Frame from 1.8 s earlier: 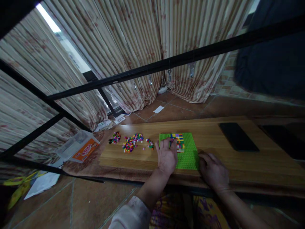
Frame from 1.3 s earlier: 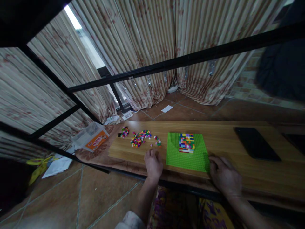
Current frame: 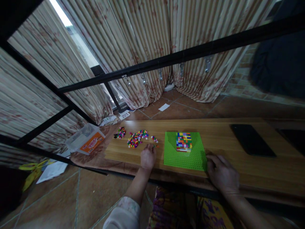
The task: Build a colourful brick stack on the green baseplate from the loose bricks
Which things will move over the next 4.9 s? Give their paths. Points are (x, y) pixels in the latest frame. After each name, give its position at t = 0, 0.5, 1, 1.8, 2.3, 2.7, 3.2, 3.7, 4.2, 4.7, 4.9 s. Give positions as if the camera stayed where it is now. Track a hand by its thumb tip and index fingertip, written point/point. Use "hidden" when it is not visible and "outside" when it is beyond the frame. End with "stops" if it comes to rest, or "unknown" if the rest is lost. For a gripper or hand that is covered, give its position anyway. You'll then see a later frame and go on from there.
dark green brick: hidden hidden hidden (151, 148) (150, 148) (151, 148) (150, 148) (153, 147) (154, 148) (153, 149) (157, 147)
left hand: (152, 149)/(154, 148) (154, 150)/(156, 149) (152, 149)/(156, 149) (151, 149)/(151, 146) (151, 150)/(150, 146) (151, 150)/(153, 146) (151, 149)/(154, 147) (154, 146)/(156, 145) (157, 148)/(156, 143) (157, 148)/(158, 147) (160, 147)/(161, 144)

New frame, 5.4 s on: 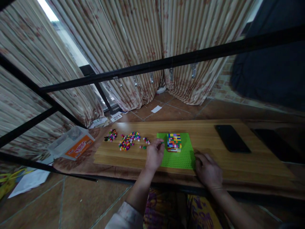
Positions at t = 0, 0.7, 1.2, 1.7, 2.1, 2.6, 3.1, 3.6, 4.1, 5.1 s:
dark green brick: (162, 143) (169, 140) hidden hidden hidden hidden hidden hidden hidden hidden
left hand: (163, 145)/(165, 142) (168, 142)/(173, 141) (168, 142)/(171, 135) (169, 142)/(172, 144) (168, 142)/(170, 147) (155, 145)/(159, 145) (144, 153)/(148, 152) (149, 150)/(151, 148) (165, 144)/(168, 143) (165, 142)/(168, 140)

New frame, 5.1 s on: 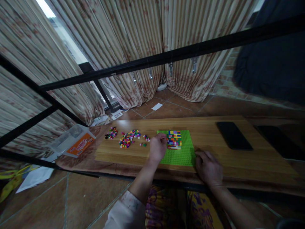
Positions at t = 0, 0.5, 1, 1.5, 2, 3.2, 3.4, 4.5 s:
small green brick: (145, 145) (145, 145) (145, 145) (145, 145) (145, 145) hidden hidden (167, 142)
left hand: (165, 140)/(168, 137) (165, 139)/(168, 138) (167, 139)/(168, 139) (168, 138)/(168, 137) (165, 137)/(165, 136) (144, 146)/(146, 145) (147, 145)/(149, 145) (166, 141)/(167, 141)

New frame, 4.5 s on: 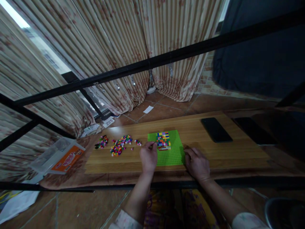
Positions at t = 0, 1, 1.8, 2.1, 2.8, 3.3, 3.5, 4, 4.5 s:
left hand: (155, 144)/(157, 144) (157, 145)/(158, 147) (158, 143)/(159, 144) (158, 144)/(160, 146) (157, 149)/(159, 144) (129, 162)/(130, 157) (117, 159)/(118, 156) (106, 155)/(108, 153) (106, 156)/(109, 154)
right hand: (188, 154)/(184, 152) (188, 155)/(184, 152) (188, 155)/(184, 153) (187, 155)/(184, 153) (188, 155)/(185, 153) (188, 156)/(186, 153) (189, 155)/(187, 153) (144, 160)/(140, 158) (132, 142)/(130, 142)

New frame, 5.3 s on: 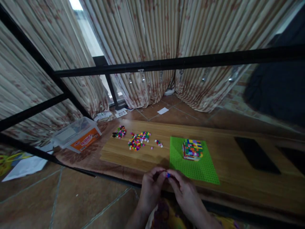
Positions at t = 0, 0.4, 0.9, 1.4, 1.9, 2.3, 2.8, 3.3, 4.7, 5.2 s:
small blue brick: (169, 175) (185, 175) (207, 176) (213, 163) (193, 151) (190, 151) (190, 151) hidden hidden hidden
small magenta brick: (166, 174) (169, 171) (173, 168) (153, 147) (156, 151) (155, 151) (155, 151) (154, 152) (184, 169) hidden
small pink brick: hidden hidden hidden hidden hidden hidden hidden hidden (211, 174) (195, 171)
left hand: (167, 174)/(168, 174) (183, 182)/(180, 181) (175, 164)/(171, 163) (155, 146)/(157, 147) (156, 148)/(159, 148) (157, 148)/(159, 149) (156, 149)/(159, 148) (158, 152)/(158, 151) (183, 166)/(183, 167) (159, 149)/(160, 148)
right hand: (170, 178)/(164, 173) (182, 181)/(179, 181) (210, 175)/(203, 170) (216, 163)/(212, 161) (195, 152)/(192, 151) (192, 154)/(190, 152) (194, 155)/(189, 152) (201, 159)/(197, 152) (212, 174)/(210, 170) (198, 173)/(193, 172)

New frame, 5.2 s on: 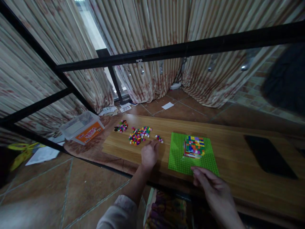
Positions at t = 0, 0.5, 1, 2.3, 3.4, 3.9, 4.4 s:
small pink brick: (193, 169) (203, 150) (192, 145) (193, 144) hidden hidden hidden
small white brick: (162, 141) (162, 141) (162, 141) (162, 141) hidden hidden (179, 150)
left hand: (158, 144)/(160, 144) (161, 144)/(162, 141) (160, 144)/(162, 142) (159, 144)/(161, 142) (162, 144)/(163, 143) (160, 144)/(162, 143) (176, 148)/(176, 147)
right hand: (196, 171)/(192, 169) (203, 152)/(200, 148) (194, 148)/(190, 148) (196, 149)/(192, 144) (214, 158)/(212, 146) unknown

